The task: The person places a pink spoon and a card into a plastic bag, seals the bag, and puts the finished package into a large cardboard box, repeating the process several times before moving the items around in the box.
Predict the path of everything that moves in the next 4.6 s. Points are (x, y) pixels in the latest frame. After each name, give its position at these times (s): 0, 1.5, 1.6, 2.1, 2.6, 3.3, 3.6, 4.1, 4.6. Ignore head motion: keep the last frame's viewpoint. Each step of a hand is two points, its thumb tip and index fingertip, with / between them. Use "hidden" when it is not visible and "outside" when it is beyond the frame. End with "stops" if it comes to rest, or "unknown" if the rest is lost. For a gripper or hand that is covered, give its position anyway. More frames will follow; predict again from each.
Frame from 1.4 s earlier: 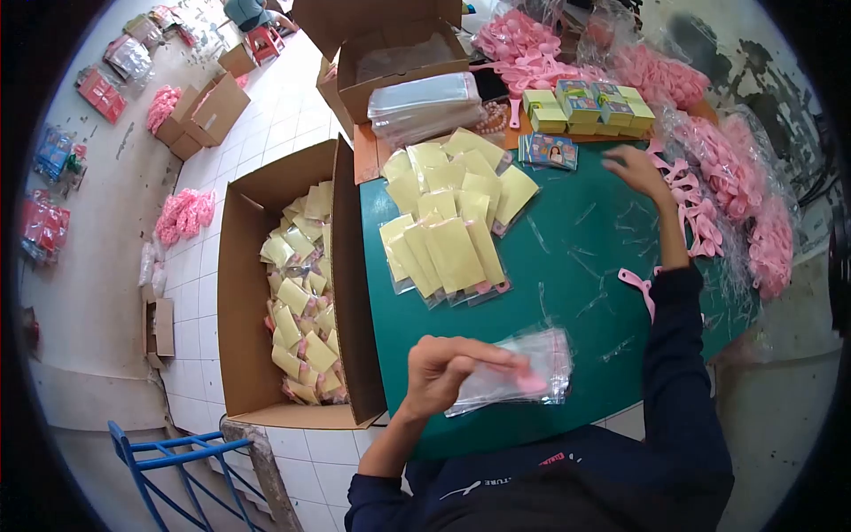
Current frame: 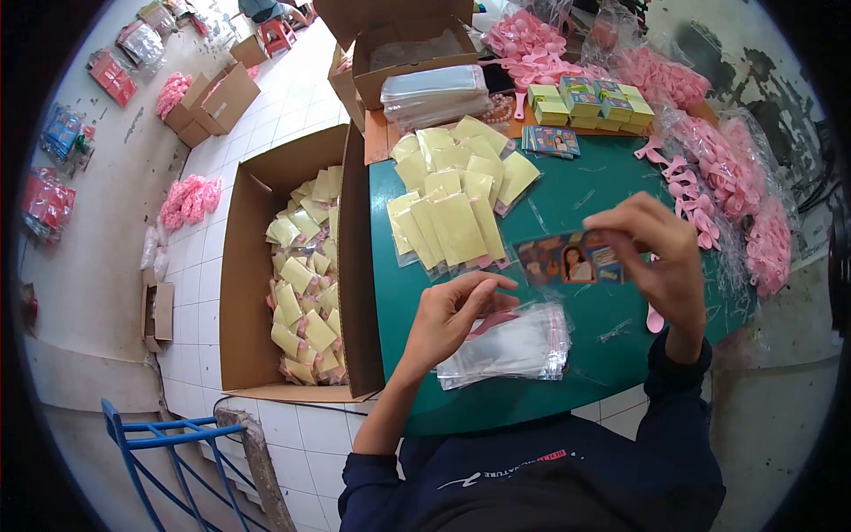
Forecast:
picture card with yellow back: (569, 259) (511, 326) (511, 326) (497, 305) (492, 315) (490, 317) (491, 333) (490, 342) (490, 352)
clear plastic bag: (503, 309) (522, 331) (521, 333) (502, 321) (496, 335) (494, 337) (493, 355) stops
pink plastic spoon: (493, 321) (508, 346) (507, 346) (518, 340) (515, 346) (511, 350) (509, 368) (512, 378) (510, 390)
left hand: (493, 281)/(508, 283) (484, 349)/(466, 289) (482, 348)/(464, 294) (469, 359)/(455, 322) (482, 387)/(471, 351) (483, 383)/(494, 375) (476, 405)/(489, 395) (478, 399)/(476, 392) (479, 403)/(471, 395)
right hand: (603, 244)/(593, 228) (545, 325)/(558, 317) (546, 334)/(550, 325) (530, 366)/(524, 340) (504, 402)/(504, 388) (618, 296)/(616, 269) (521, 384)/(515, 367) (520, 393)/(522, 385) (518, 387)/(521, 383)

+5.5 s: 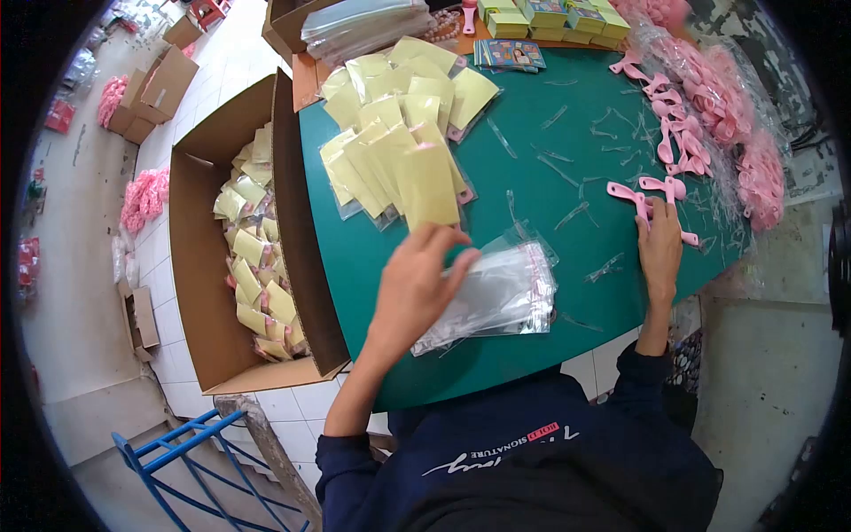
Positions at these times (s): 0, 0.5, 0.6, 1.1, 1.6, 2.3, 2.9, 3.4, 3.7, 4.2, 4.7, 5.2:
pink plastic spoon: (642, 213) (599, 229) (604, 223) (562, 255) (520, 279) (427, 300) (438, 305) (454, 303) (458, 305) (490, 325) (487, 333) (472, 338)
clear plastic bag: (489, 290) (489, 290) (496, 281) (500, 277) (502, 285) (456, 283) (467, 287) (473, 290) (475, 290) (501, 307) (500, 322) (448, 314)
picture card with yellow back: hidden hidden hidden (512, 49) (512, 49) (522, 53) (609, 94) (528, 257) (529, 270) (511, 298) (489, 313) (437, 302)
left hand: (475, 263)/(458, 241) (498, 254)/(489, 237) (496, 256)/(484, 241) (496, 277)/(496, 242) (484, 249)/(495, 221) (407, 267)/(443, 259) (429, 263)/(461, 258) (445, 270)/(470, 268) (454, 275)/(472, 272) (492, 311)/(479, 243) (444, 341)/(407, 266) (438, 373)/(411, 331)
right hand: (644, 219)/(650, 196) (627, 214)/(616, 196) (634, 211)/(625, 195) (601, 228)/(600, 207) (547, 247)/(565, 222) (534, 53)/(545, 46) (650, 90)/(641, 81) (585, 232)/(569, 218) (573, 244)/(563, 232) (514, 305)/(527, 287) (528, 308)/(536, 296) (484, 389)/(476, 369)

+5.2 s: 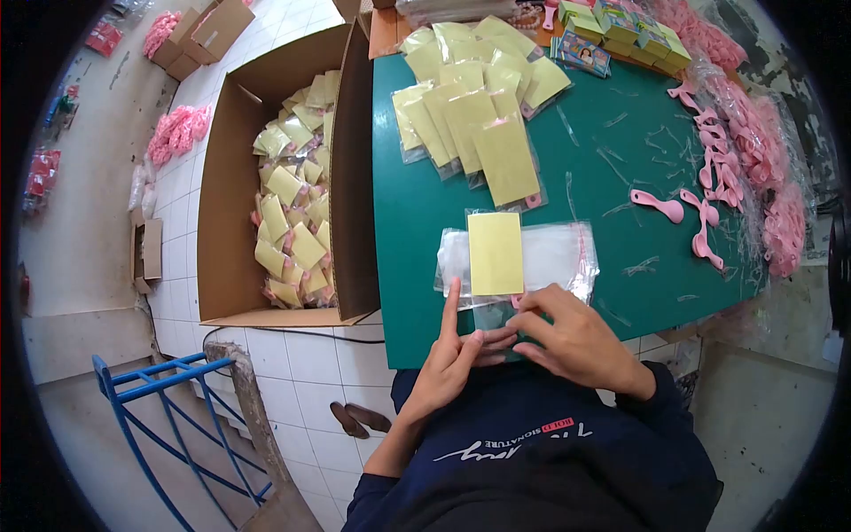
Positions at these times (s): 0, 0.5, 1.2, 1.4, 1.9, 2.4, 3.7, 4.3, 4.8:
pink plastic spoon: (517, 301) (520, 300) (526, 298) (516, 294) (518, 299) (528, 319) hidden hidden hidden
clear plastic bag: (497, 273) (496, 277) (498, 279) (494, 277) (493, 277) (499, 280) (479, 150) (458, 53) (465, 41)
picture card with yellow back: (496, 253) (494, 257) (491, 257) (487, 249) (489, 253) (500, 269) (478, 145) (457, 51) (466, 40)
pile of yellow packages: (475, 97) (475, 97) (475, 97) (475, 97) (475, 97) (475, 97) (477, 107) (470, 67) (477, 65)
left hand: (477, 331)/(453, 286) (473, 341)/(456, 289) (492, 319)/(475, 268) (479, 308)/(494, 300) (473, 328)/(489, 317) (481, 331)/(478, 326) (474, 162)/(424, 104) (457, 57)/(379, 44) (455, 31)/(435, 20)
right hand: (523, 354)/(522, 328) (492, 365)/(497, 351) (516, 384)/(519, 369) (629, 307)/(637, 296) (529, 320)/(524, 304) (533, 314)/(536, 310) (495, 159)/(531, 104) (477, 59)/(508, 11) (479, 46)/(500, 24)

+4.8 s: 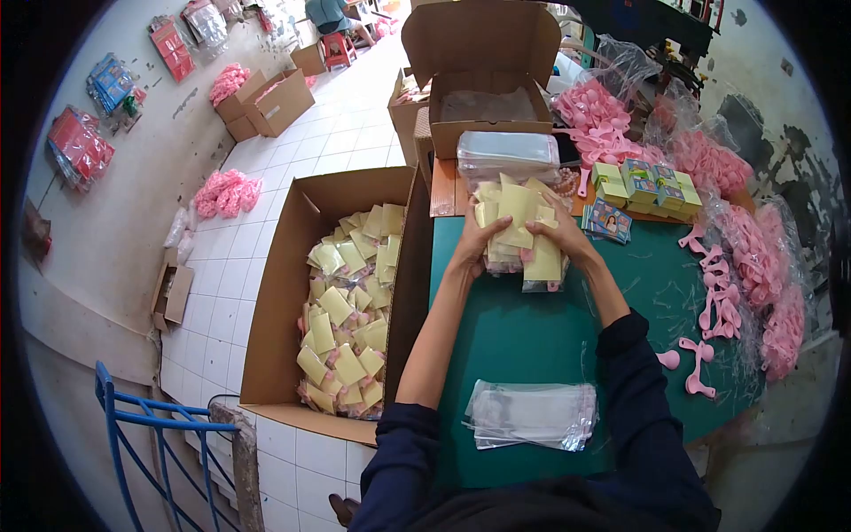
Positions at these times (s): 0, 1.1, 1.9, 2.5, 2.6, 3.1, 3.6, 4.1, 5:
clear plastic bag: (515, 219) (331, 261) hidden hidden hidden hidden hidden hidden hidden
picture card with yellow back: (515, 215) (330, 255) hidden hidden hidden hidden hidden hidden hidden
pile of yellow packages: (519, 229) (350, 269) (352, 274) hidden hidden hidden hidden hidden hidden
left hand: (509, 219)/(492, 195) (312, 275)/(334, 252) (354, 278)/(328, 257) (338, 226)/(318, 219) (332, 216)/(308, 214) (361, 240)/(342, 222) (350, 237)/(341, 247) (369, 236)/(353, 220) (421, 242)/(418, 223)
right hand: (526, 227)/(543, 195) (344, 272)/(368, 204) (447, 281)/(452, 250) (444, 285)/(447, 250) stops

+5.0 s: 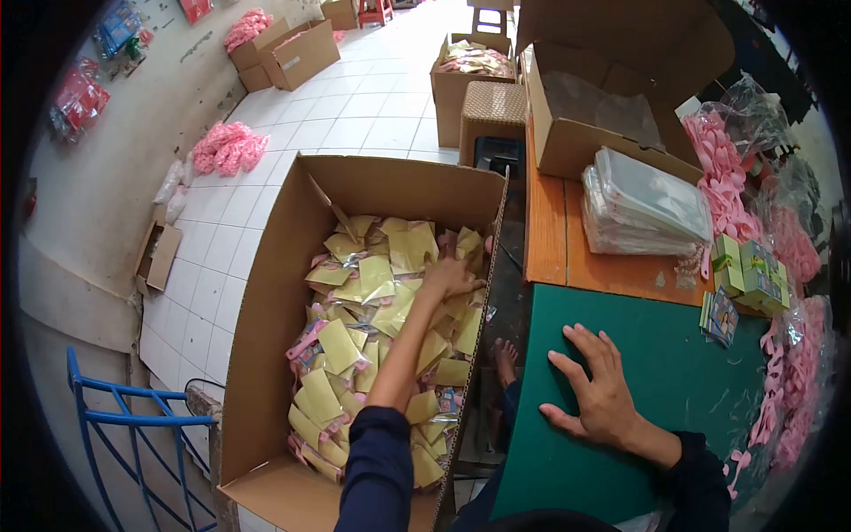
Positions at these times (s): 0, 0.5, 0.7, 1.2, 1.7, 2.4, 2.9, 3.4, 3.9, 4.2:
large cardboard box: (367, 339) (367, 339) (367, 339) (371, 350) (372, 347) (373, 344) (372, 344) (375, 346) (378, 349) (374, 359)
left hand: (477, 278)/(474, 247) (428, 375)/(411, 336) (392, 305)/(361, 265) (376, 290)/(352, 265) (372, 232)/(341, 211) (472, 259)/(473, 242) (462, 252)/(456, 224) (481, 264)/(477, 241) (475, 363)/(478, 333) (397, 366)/(381, 332)
right hand: (544, 408)/(555, 356) (469, 476)/(455, 442) (468, 473)/(459, 442) (479, 470)/(472, 444) (482, 468)/(477, 441) (488, 460)/(483, 441) (488, 461)/(483, 442) (489, 458)/(483, 441) (494, 458)/(488, 444) (495, 462)/(489, 447)

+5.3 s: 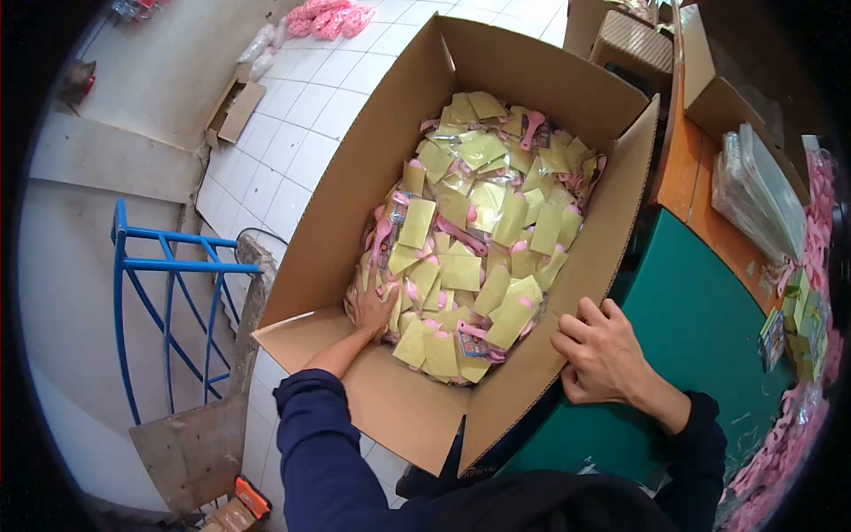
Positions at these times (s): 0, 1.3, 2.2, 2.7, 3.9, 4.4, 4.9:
stack of clear plastic bags: (630, 491) (630, 491) (630, 491) hidden (612, 505) (625, 515) (617, 512)
pair of pink plastic spoons: hidden hidden hidden hidden outside (741, 517) (741, 517)
bunch of pink plastic spoons: hidden hidden hidden hidden (754, 496) (755, 478) (753, 479)
large cardboard box: (459, 239) (476, 244) (482, 232) (481, 233) (500, 251) stops
left hand: (397, 290)/(374, 260) (486, 347)/(506, 304) (543, 286)/(551, 259) (498, 204)/(487, 162) (578, 524)/(644, 504) (595, 530)/(648, 503) (578, 498)/(616, 474)
right hand: (575, 367)/(570, 347) (571, 364)/(571, 347) (574, 365)/(570, 347) (576, 366)/(570, 347) (686, 526)/(708, 514) (771, 452)/(771, 448) (781, 426)/(778, 423)

